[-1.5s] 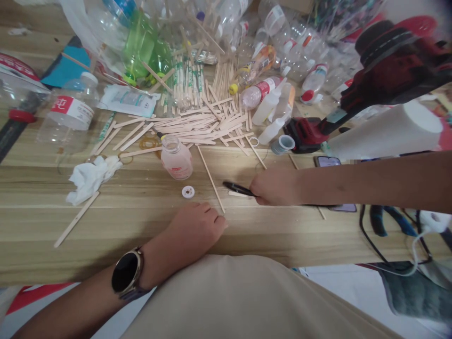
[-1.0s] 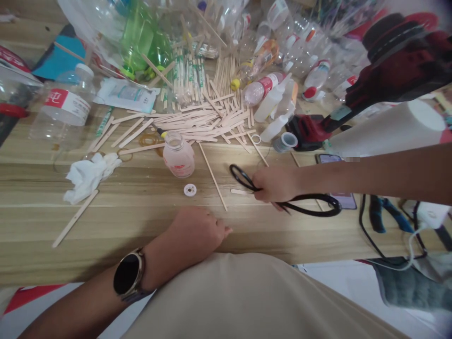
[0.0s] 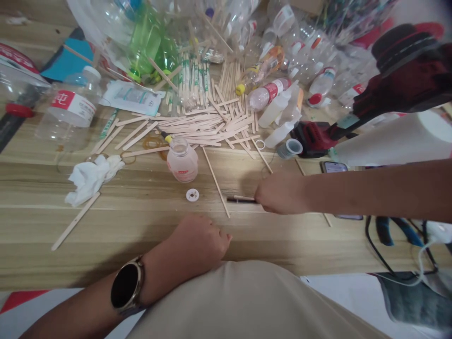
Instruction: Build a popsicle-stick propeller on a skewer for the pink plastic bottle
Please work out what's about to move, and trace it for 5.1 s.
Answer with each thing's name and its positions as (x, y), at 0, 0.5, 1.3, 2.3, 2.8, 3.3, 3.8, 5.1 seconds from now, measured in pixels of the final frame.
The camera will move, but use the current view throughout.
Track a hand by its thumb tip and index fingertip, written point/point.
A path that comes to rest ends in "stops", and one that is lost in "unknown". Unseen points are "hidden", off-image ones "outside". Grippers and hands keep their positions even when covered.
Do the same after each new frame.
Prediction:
black scissors: (253, 201) (251, 211) (269, 229) (289, 215) (273, 221) (277, 199) (290, 211) (297, 213)
wooden popsicle stick: (245, 198) (245, 198) (255, 193) (240, 185) (244, 180) (241, 178) (250, 182) (249, 177)
left hand: (224, 235)/(212, 244) (223, 235)/(212, 246) (261, 223)/(262, 220) (244, 206)/(240, 208) (248, 204)/(243, 208) (244, 202)/(240, 209) (261, 190)/(257, 216) (255, 193)/(260, 190)
right hand: (265, 214)/(262, 205) (262, 217)/(260, 208) (296, 215)/(286, 220) (266, 202)/(261, 221) (265, 206)/(257, 209) (259, 200)/(256, 216) (262, 203)/(257, 223) (275, 202)/(268, 207)

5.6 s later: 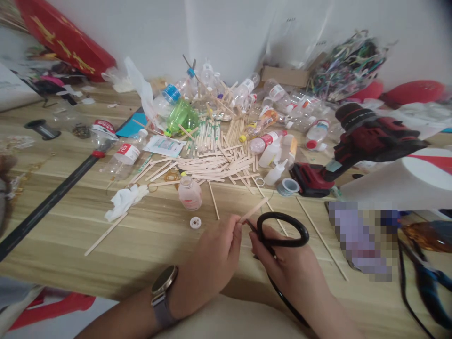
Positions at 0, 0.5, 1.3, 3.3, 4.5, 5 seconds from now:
black scissors: (270, 245) (272, 248) (273, 251) (259, 251) (273, 236) (275, 241)
right hand: (254, 233)/(248, 230) (254, 236)/(246, 228) (257, 238)/(249, 233) (259, 230)/(247, 223) (248, 220)/(251, 245) (248, 221)/(253, 250)

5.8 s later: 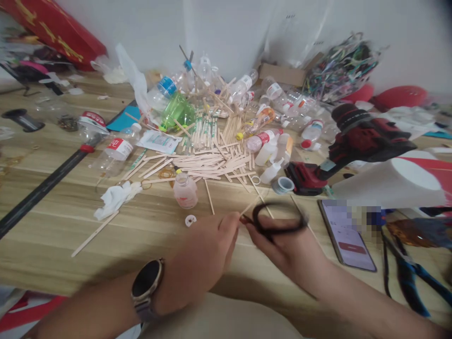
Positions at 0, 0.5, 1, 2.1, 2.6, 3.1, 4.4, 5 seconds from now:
black scissors: (272, 229) (287, 244) (282, 247) (260, 237) (244, 238) (245, 239) (260, 239) (259, 239)
wooden popsicle stick: (245, 210) (221, 192) (246, 211) hidden (239, 213) (238, 214) (233, 213) (231, 211)
left hand: (232, 227)/(240, 226) (224, 202)/(220, 227) (237, 222)/(242, 234) unknown
right hand: (250, 222)/(247, 238) (258, 233)/(249, 231) (257, 232)/(261, 250) (250, 229)/(247, 237) (242, 226)/(241, 238) (240, 228)/(238, 235) (234, 224)/(239, 246) (232, 220)/(241, 251)

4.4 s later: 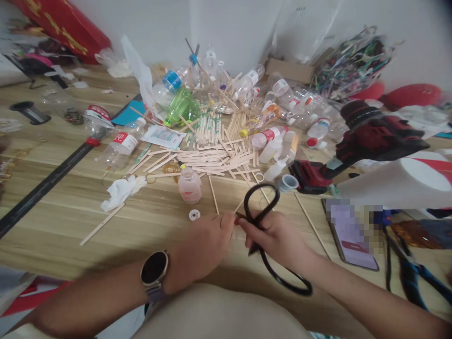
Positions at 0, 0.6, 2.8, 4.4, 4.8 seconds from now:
black scissors: (263, 234) (263, 234) (264, 214) (249, 236) (280, 230)
wooden popsicle stick: (237, 208) (235, 206) (241, 206) hidden (236, 190)
left hand: (224, 227)/(228, 229) (228, 222)/(232, 223) (228, 222)/(235, 217) unknown
right hand: (238, 218)/(242, 240) (236, 214)/(244, 245) (247, 214)/(247, 224) (256, 218)/(245, 210) (255, 223)/(249, 223)

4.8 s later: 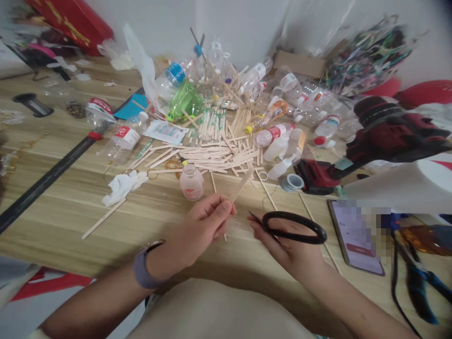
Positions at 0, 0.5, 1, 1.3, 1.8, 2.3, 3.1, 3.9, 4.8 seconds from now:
black scissors: (284, 232) (268, 253) (278, 241) (257, 250) (256, 246) (258, 245) (266, 242) (276, 235) (287, 232)
wooden popsicle stick: (239, 188) (247, 209) (252, 209) (251, 209) (248, 208) (250, 207) (251, 205) (254, 205) (253, 210)
left hand: (233, 202)/(232, 219) (240, 221)/(239, 230) (240, 229)/(244, 221) (241, 223)/(237, 231) (239, 224)/(237, 228) (240, 220)/(237, 225) (241, 220)/(242, 219) (243, 221)/(244, 220) (247, 216)/(247, 220)
right hand: (257, 223)/(251, 222) (263, 229)/(251, 217) (253, 223)/(255, 246) (262, 227)/(248, 220) (258, 223)/(246, 219) (256, 223)/(247, 219) (255, 222)/(248, 225) (253, 218)/(251, 238) (257, 220)/(252, 233)

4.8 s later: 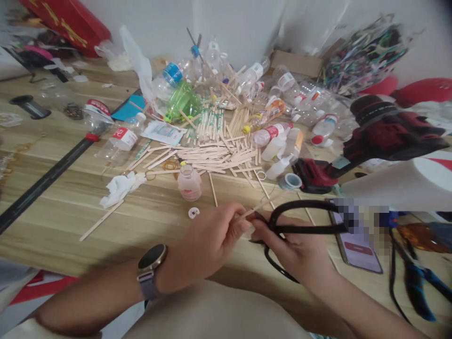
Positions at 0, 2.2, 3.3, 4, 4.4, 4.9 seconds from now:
black scissors: (284, 232) (274, 237) (273, 231) (253, 260) (287, 279) (263, 267)
wooden popsicle stick: (250, 211) hidden (247, 200) (235, 191) (252, 216) (251, 215)
right hand: (254, 220)/(249, 234) (248, 224)/(257, 250) (247, 211)/(252, 240) (254, 231)/(243, 224) (275, 243)/(256, 225) (278, 239)/(257, 224)

